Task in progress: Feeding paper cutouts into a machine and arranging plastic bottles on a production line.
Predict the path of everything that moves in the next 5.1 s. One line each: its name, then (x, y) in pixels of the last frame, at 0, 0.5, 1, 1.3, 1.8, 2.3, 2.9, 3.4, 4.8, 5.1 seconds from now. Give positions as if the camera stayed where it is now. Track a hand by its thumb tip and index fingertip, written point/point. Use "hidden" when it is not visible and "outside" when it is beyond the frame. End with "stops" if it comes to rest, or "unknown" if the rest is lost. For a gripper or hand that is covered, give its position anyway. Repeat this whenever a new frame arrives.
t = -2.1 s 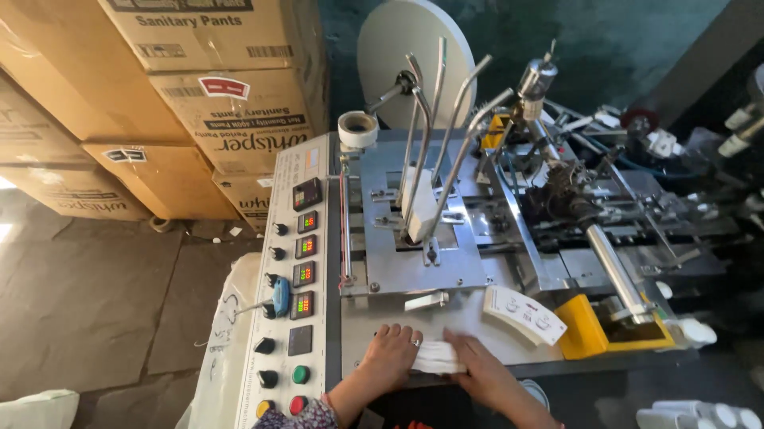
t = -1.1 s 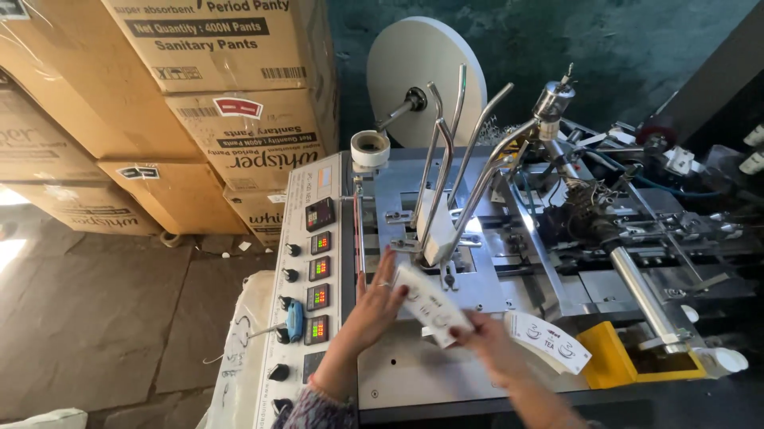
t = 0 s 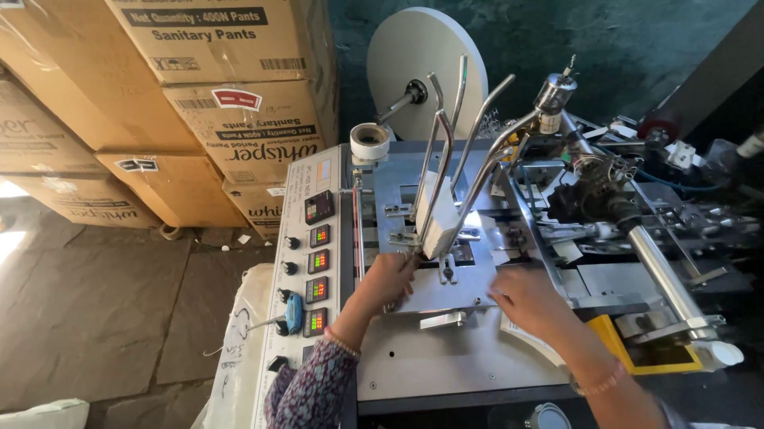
small bundle of printed paper cup cutouts: hidden (520, 311) (483, 404) (473, 406) (457, 409) (449, 401) (437, 378) (465, 397) (444, 372) (439, 370)
left hand: (413, 262)/(413, 271) (438, 276)/(437, 277) (461, 418)/(463, 411) outside outside/(460, 403) (445, 413)/(449, 393) (426, 365)/(418, 361) (474, 419)/(475, 423) (441, 378)/(437, 392) (439, 390)/(426, 359)
right hand: (491, 298)/(496, 290) (530, 332)/(533, 320) (498, 411)/(496, 387) outside (464, 420)/(470, 397) (454, 384)/(470, 395) (516, 349)/(521, 334) outside/(492, 420) (454, 373)/(457, 360) (450, 367)/(447, 357)

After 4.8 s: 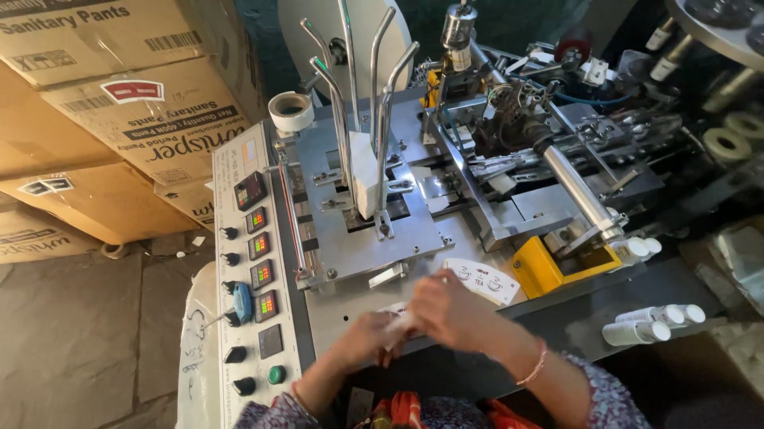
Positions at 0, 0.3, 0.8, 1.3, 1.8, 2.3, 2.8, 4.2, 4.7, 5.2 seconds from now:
small bundle of printed paper cup cutouts: (402, 322) (402, 321) (404, 321) (439, 351) (422, 367) (419, 364) (401, 313) (441, 341) (387, 240) (386, 245)
left hand: (402, 328)/(402, 342) (404, 339)/(388, 314) (403, 326)/(382, 309) (422, 369)/(418, 367) (433, 384)/(432, 371) (422, 376)/(422, 361) (405, 323)/(390, 299) (421, 351)/(424, 343) (366, 254)/(369, 243) (371, 259)/(368, 250)
right hand: (408, 321)/(411, 308) (412, 316)/(409, 308) (471, 293)/(474, 278) (452, 365)/(449, 345) (450, 379)/(442, 367) (414, 344)/(431, 347) (409, 309)/(402, 296) (446, 343)/(442, 329) (403, 245)/(402, 232) (403, 252)/(399, 237)

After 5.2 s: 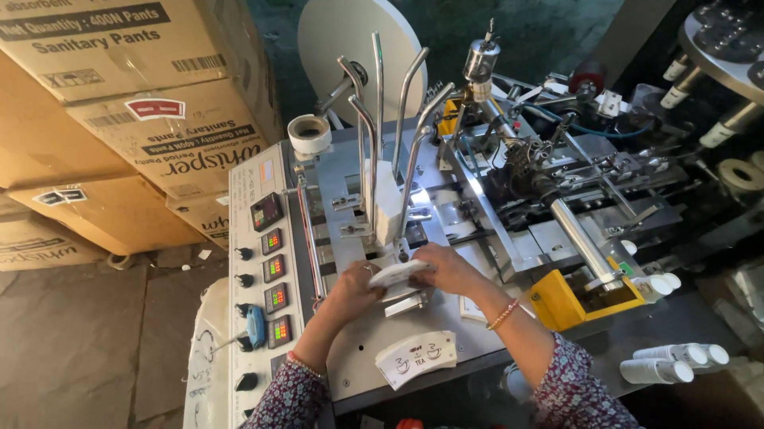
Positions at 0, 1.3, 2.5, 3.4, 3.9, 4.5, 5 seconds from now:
small bundle of printed paper cup cutouts: (399, 274) (424, 398) (416, 354) (423, 358) (417, 344) (417, 340) (417, 336)
left hand: (383, 288)/(379, 279) (434, 411)/(426, 392) (415, 378)/(397, 345) (417, 367)/(411, 374) (411, 346)/(403, 349) (401, 377)/(393, 343) (413, 373)/(397, 331)
right hand: (415, 282)/(412, 267) (444, 396)/(436, 385) (435, 333)/(438, 325) (447, 374)/(444, 363) (437, 363)/(432, 349) (437, 360)/(436, 346) (432, 358)/(435, 344)

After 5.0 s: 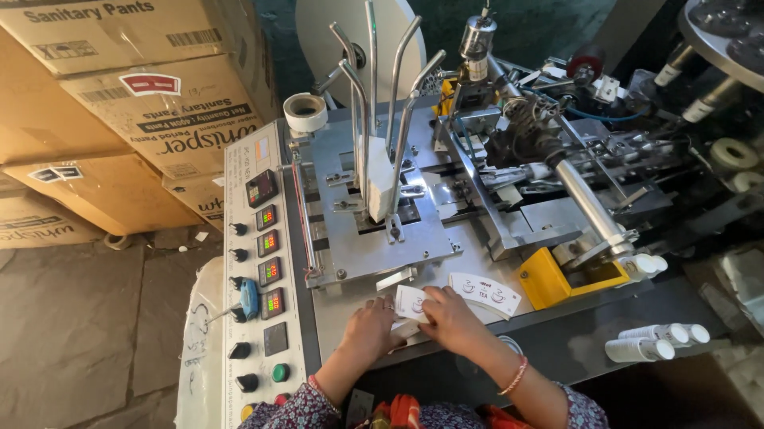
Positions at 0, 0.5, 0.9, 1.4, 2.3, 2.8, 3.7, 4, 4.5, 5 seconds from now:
stack of printed paper cup cutouts: (485, 292) (485, 292) (485, 292) (485, 292) (485, 292) (478, 289) (434, 366) (433, 360) (421, 364) (399, 287)
small bundle of printed paper cup cutouts: (409, 307) (422, 321) (426, 354) (428, 365) (399, 311) (400, 300) stops
left hand: (405, 343)/(390, 304) (410, 342)/(420, 338) (417, 371)/(410, 363) (426, 379)/(422, 353) (405, 333)/(391, 315) (395, 325)/(396, 308) (431, 386)/(427, 372) (437, 377)/(428, 354) (422, 375)/(420, 368) (401, 297)/(381, 284)
right hand: (423, 328)/(426, 314) (442, 341)/(451, 333) (441, 365)/(436, 355) (446, 379)/(427, 350) (411, 307)/(398, 298) (477, 306)/(483, 297) (454, 369)/(450, 361) (452, 366)/(434, 352) (411, 348)/(431, 349) (413, 300)/(410, 281)

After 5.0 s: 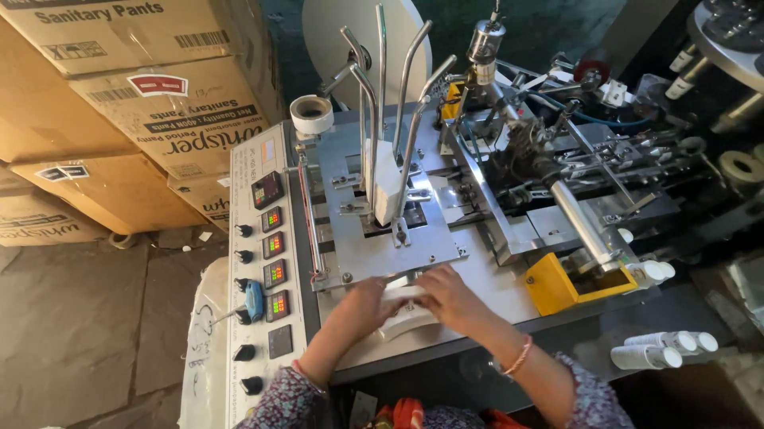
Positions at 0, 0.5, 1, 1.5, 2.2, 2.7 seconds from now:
stack of printed paper cup cutouts: (403, 292) (419, 338) (429, 328) (421, 324) (422, 326) (393, 303)
left hand: (405, 301)/(385, 288) (415, 362)/(406, 315) (406, 336)/(414, 300) (436, 343)/(412, 301) (396, 343)/(404, 307) (409, 281)/(390, 243)
right hand: (417, 304)/(414, 284) (429, 365)/(426, 315) (438, 337)/(427, 300) (438, 344)/(437, 280) (437, 346)/(430, 310) (406, 315)/(401, 307)

